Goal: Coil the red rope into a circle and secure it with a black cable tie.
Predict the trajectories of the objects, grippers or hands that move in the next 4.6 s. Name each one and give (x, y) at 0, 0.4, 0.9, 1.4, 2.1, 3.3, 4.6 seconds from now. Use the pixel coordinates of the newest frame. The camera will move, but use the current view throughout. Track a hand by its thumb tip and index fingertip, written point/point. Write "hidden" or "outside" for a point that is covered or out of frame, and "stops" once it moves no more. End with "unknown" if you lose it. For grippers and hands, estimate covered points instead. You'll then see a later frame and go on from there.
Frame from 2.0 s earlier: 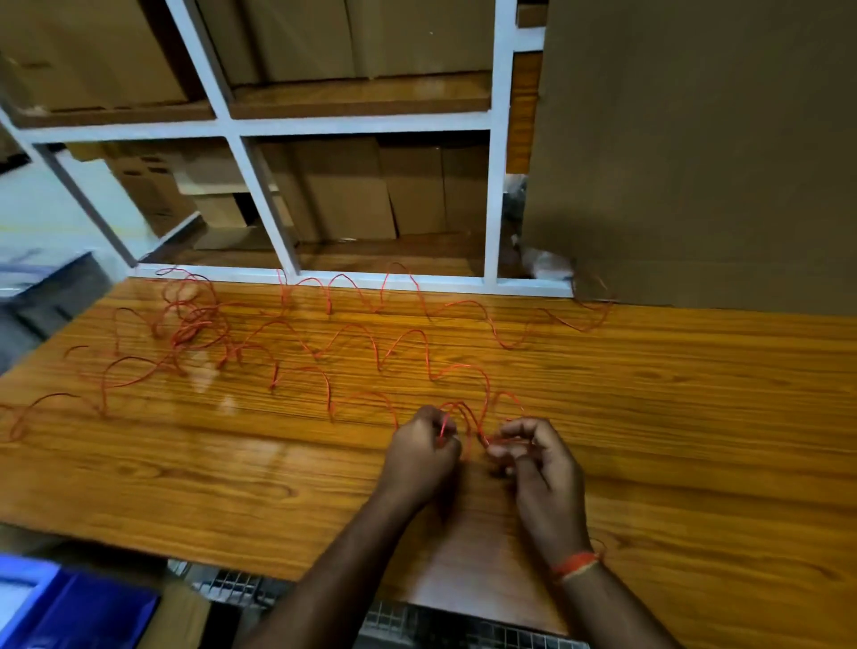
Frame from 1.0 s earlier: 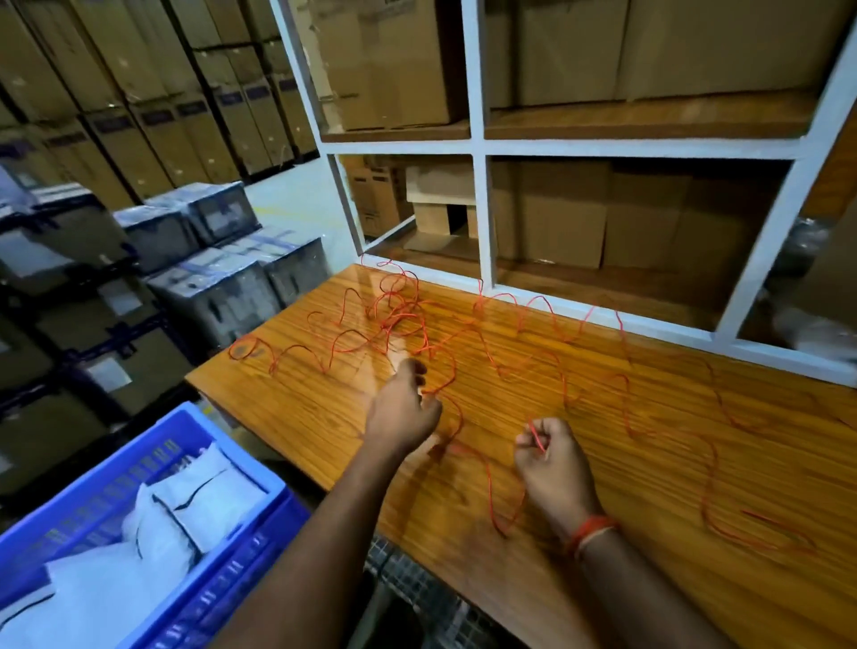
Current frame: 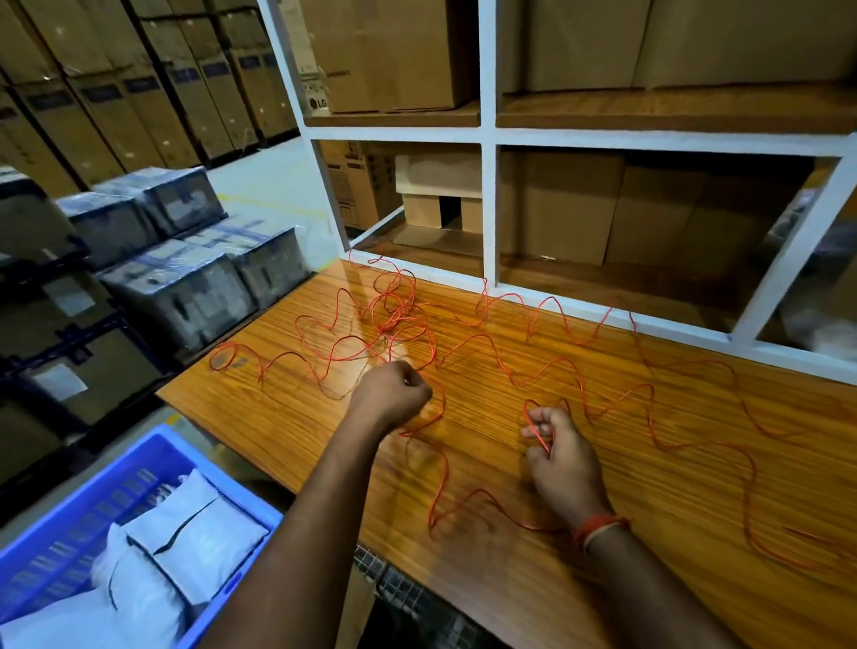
red rope: (426, 426) (420, 433) (466, 462) (407, 452) (403, 447) outside hidden
left hand: (426, 390)/(423, 387) (433, 394)/(419, 384) (456, 446)/(469, 445) (330, 377)/(322, 372) (385, 391)/(390, 380) outside unknown
right hand: (533, 451)/(526, 418) (535, 459)/(526, 423) (533, 466)/(522, 430) (521, 466)/(508, 428) (492, 461)/(485, 423) outside unknown

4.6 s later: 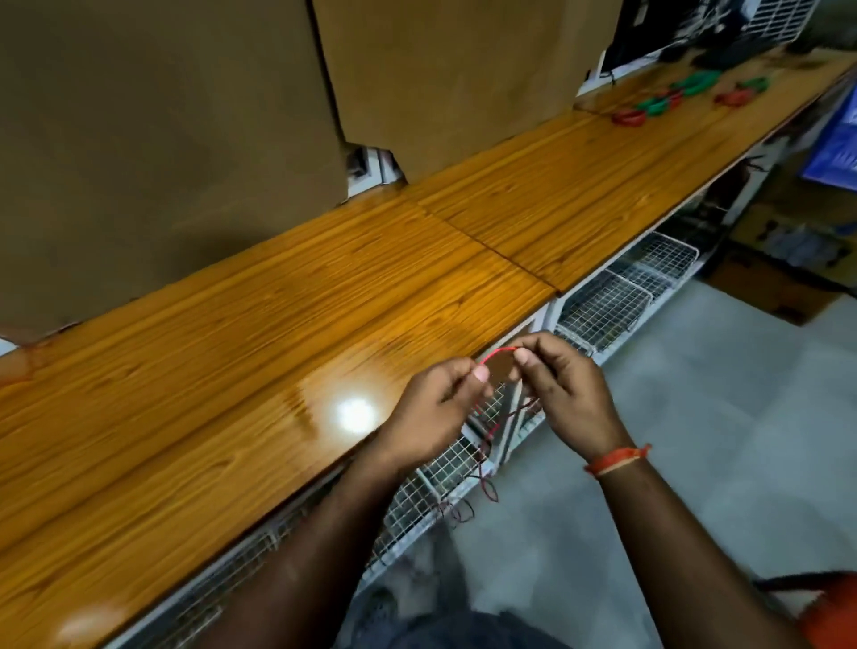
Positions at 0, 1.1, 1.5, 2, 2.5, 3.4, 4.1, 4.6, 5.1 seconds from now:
red rope: (498, 388) (463, 368) (435, 375) (419, 394) (388, 392) (439, 394) (556, 377) (520, 362) (461, 370)
left hand: (487, 370)/(485, 394) (453, 356)/(479, 368) (421, 355)/(437, 366) (404, 363)/(429, 375) (352, 360)/(356, 373) (421, 347)/(444, 363) (532, 351)/(558, 363) (497, 335)/(529, 343) (430, 343)/(446, 351)
right hand: (515, 355)/(504, 360) (484, 330)/(483, 335) (450, 337)/(444, 360) (435, 345)/(440, 374) (420, 366)/(416, 391) (450, 365)/(438, 359) (549, 341)/(551, 369) (516, 325)/(527, 353) (454, 336)/(457, 361)

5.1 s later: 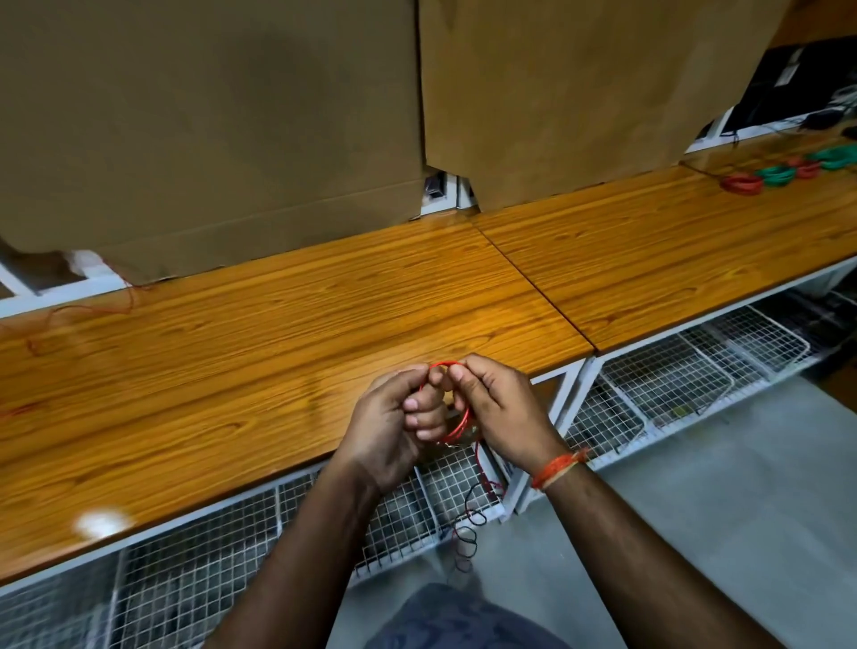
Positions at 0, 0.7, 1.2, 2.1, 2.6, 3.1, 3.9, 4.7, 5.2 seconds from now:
red rope: (450, 401) (392, 386) (417, 397) (418, 395) (419, 402) (387, 385) (421, 408) (431, 410) (377, 385)
left hand: (427, 368)/(437, 380) (373, 352)/(396, 357) (389, 357)/(398, 387) (382, 357)/(390, 387) (388, 365)/(400, 397) (336, 357)/(353, 371) (402, 370)/(410, 396) (407, 373)/(416, 391) (339, 356)/(355, 362)
right hand: (454, 367)/(450, 392) (428, 417)/(418, 413) (418, 368)/(414, 360) (516, 378)/(513, 408) (472, 412)/(466, 423) (484, 438)/(475, 439) (422, 378)/(417, 375) (439, 376)/(437, 395) (482, 427)/(466, 421)

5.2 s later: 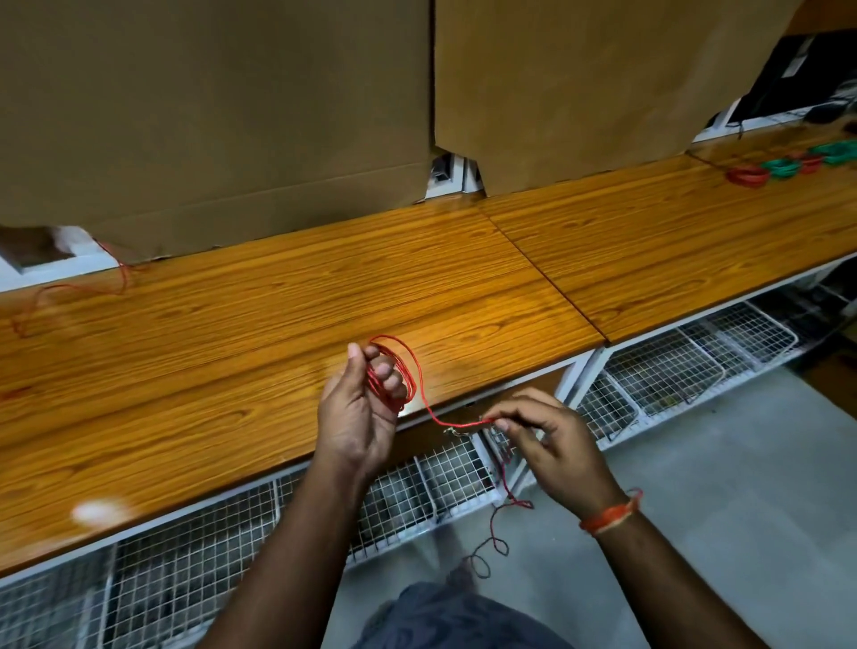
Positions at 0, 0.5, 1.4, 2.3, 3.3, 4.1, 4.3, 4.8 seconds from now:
red rope: (395, 375) (448, 393) (487, 483) (393, 532) (388, 551) (530, 471) (564, 460) (618, 463)
left hand: (356, 344)/(373, 351) (422, 356)/(451, 386) (465, 445)/(476, 479) (356, 529)/(357, 583) (339, 514)/(354, 562) (486, 429)/(517, 445) (530, 419)/(555, 441) (601, 432)/(618, 469)
right hand: (501, 419)/(486, 413) (461, 352)/(450, 347) (496, 500)/(512, 505) (504, 632)/(495, 631) (453, 591)/(453, 593) (588, 491)/(577, 488) (601, 475)/(594, 474) (614, 432)/(608, 414)

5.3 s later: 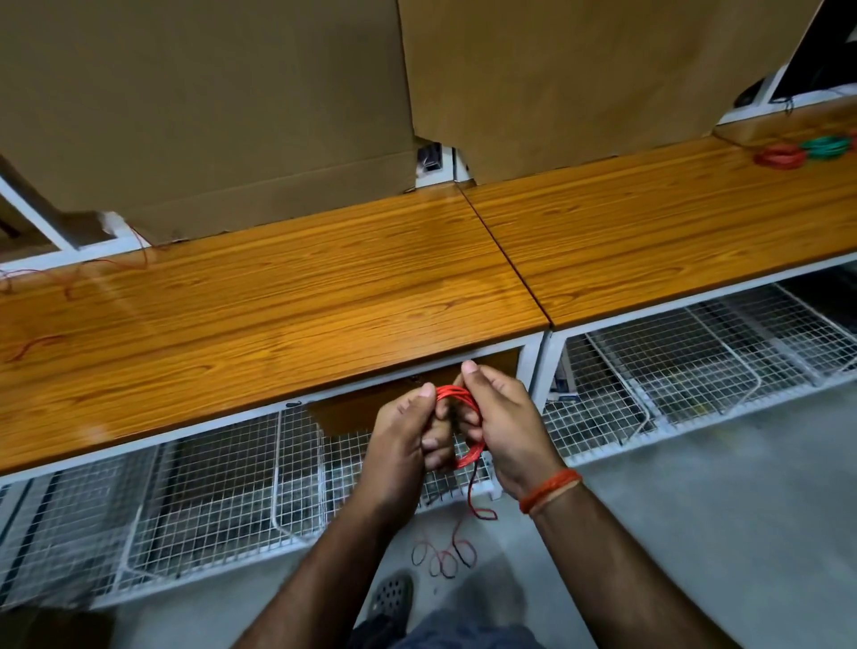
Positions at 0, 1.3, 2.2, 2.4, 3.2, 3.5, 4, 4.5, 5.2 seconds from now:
red rope: (458, 423) (450, 446) (399, 448) (424, 451) (447, 432) (451, 440) (448, 447) (370, 411) (424, 411)
left hand: (433, 381)/(443, 417) (416, 406)/(421, 437) (392, 403)/(413, 439) (401, 408)/(426, 449) (432, 407)/(439, 448) (440, 409)/(464, 450) (427, 406)/(430, 442) (326, 391)/(334, 402) (417, 392)/(420, 430)
right hand: (467, 365)/(456, 392) (475, 394)/(461, 404) (421, 433)/(409, 426) (422, 414)/(412, 405) (474, 396)/(459, 430) (485, 391)/(469, 433) (467, 400)/(458, 437) (494, 460)/(486, 461) (432, 400)/(423, 393)

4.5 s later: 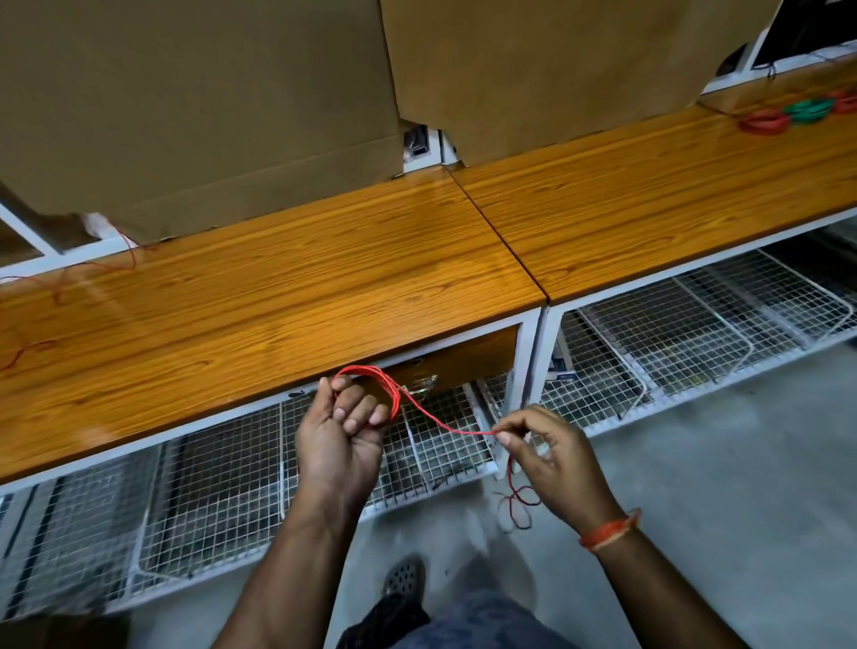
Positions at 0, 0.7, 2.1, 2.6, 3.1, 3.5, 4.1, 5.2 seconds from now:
red rope: (375, 392) (429, 386) (260, 297) (247, 304) (216, 293) (227, 303) (245, 317) (258, 315)
left hand: (330, 375)/(339, 384) (422, 368)/(427, 405) (255, 287)/(243, 299) (238, 280)/(221, 295) (199, 281)/(193, 285) (228, 281)/(243, 305) (228, 284)/(237, 311) (251, 281)/(251, 311)
right hand: (501, 433)/(493, 433) (437, 375)/(428, 369) (287, 267)/(283, 301) (259, 281)/(262, 296) (312, 333)/(302, 334) (227, 306)/(222, 302) (257, 272)/(261, 277) (272, 271)/(284, 310)

